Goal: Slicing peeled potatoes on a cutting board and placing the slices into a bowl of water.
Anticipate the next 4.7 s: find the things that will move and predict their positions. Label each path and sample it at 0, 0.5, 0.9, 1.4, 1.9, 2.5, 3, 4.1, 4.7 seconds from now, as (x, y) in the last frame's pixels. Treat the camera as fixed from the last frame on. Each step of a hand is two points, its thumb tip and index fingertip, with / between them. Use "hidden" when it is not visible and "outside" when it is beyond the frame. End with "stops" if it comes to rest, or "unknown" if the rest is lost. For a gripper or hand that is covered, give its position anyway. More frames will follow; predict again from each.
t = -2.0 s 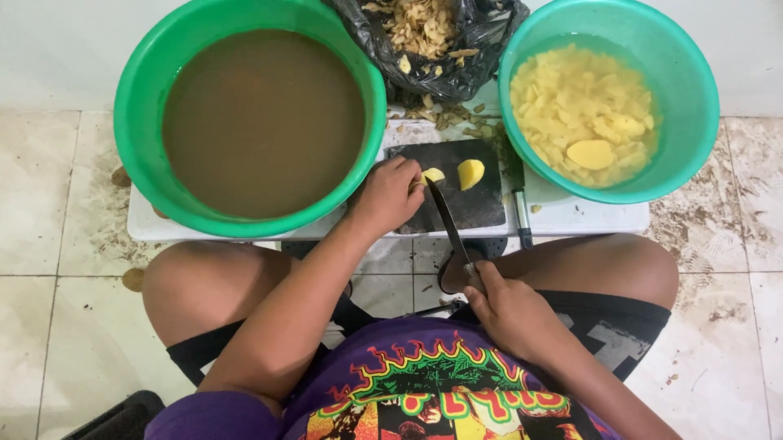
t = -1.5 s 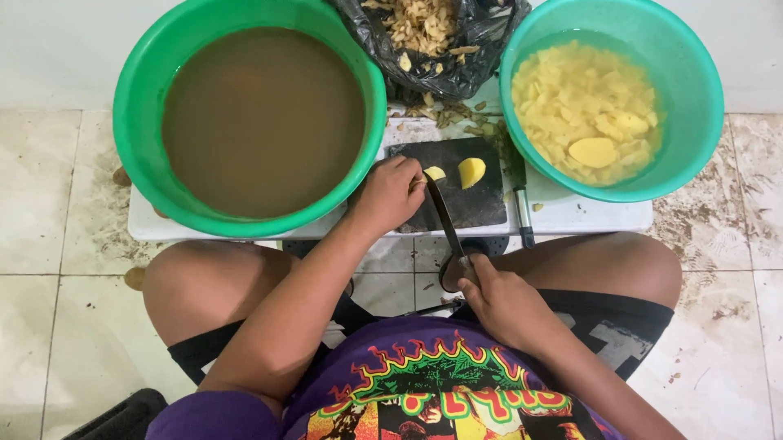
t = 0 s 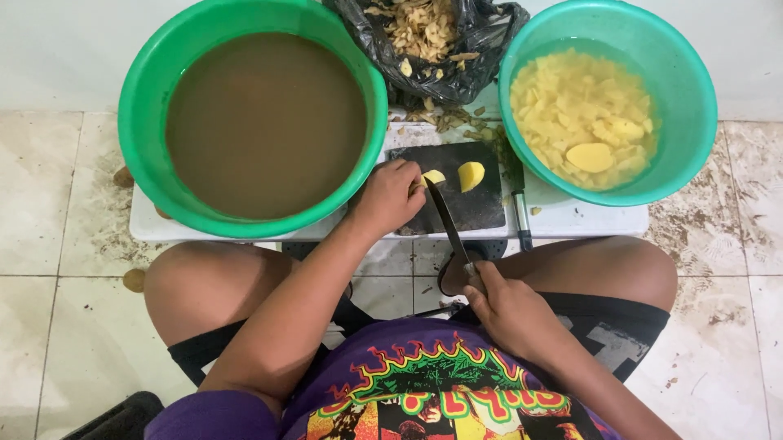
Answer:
left hand: (417, 188)/(412, 189) (417, 188)/(412, 190) (421, 189)/(419, 177) (422, 188)/(427, 175) (415, 188)/(410, 190) (419, 189)/(413, 189) (421, 189)/(425, 180) (413, 190)/(409, 192) (414, 189)/(410, 192)
right hand: (467, 291)/(476, 281) (467, 289)/(478, 284) (455, 280)/(464, 264) (465, 290)/(474, 273) (471, 290)/(477, 279) (467, 287)/(472, 271) (459, 280)/(469, 264) (466, 290)/(476, 285) (465, 292)/(472, 279)

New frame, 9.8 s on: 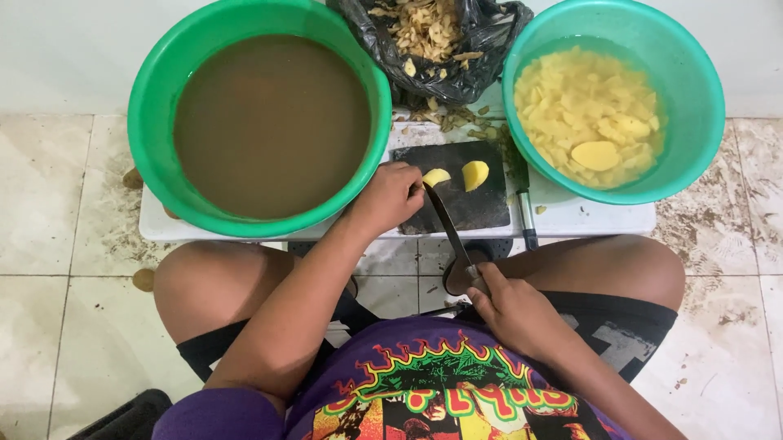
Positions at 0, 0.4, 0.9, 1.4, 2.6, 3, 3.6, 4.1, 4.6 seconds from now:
left hand: (416, 189)/(412, 194) (419, 190)/(417, 192) (420, 189)/(426, 181) (417, 191)/(410, 194) (416, 192)/(420, 185) (419, 194)/(424, 185) (414, 191)/(412, 194) (419, 195)/(418, 186) (416, 192)/(411, 193)
right hand: (469, 293)/(478, 282) (467, 289)/(474, 274) (464, 287)/(472, 273) (478, 299)/(493, 301) (461, 288)/(470, 272) (472, 294)/(480, 272) (476, 297)/(489, 293) (483, 295)/(494, 287) (475, 293)/(486, 291)

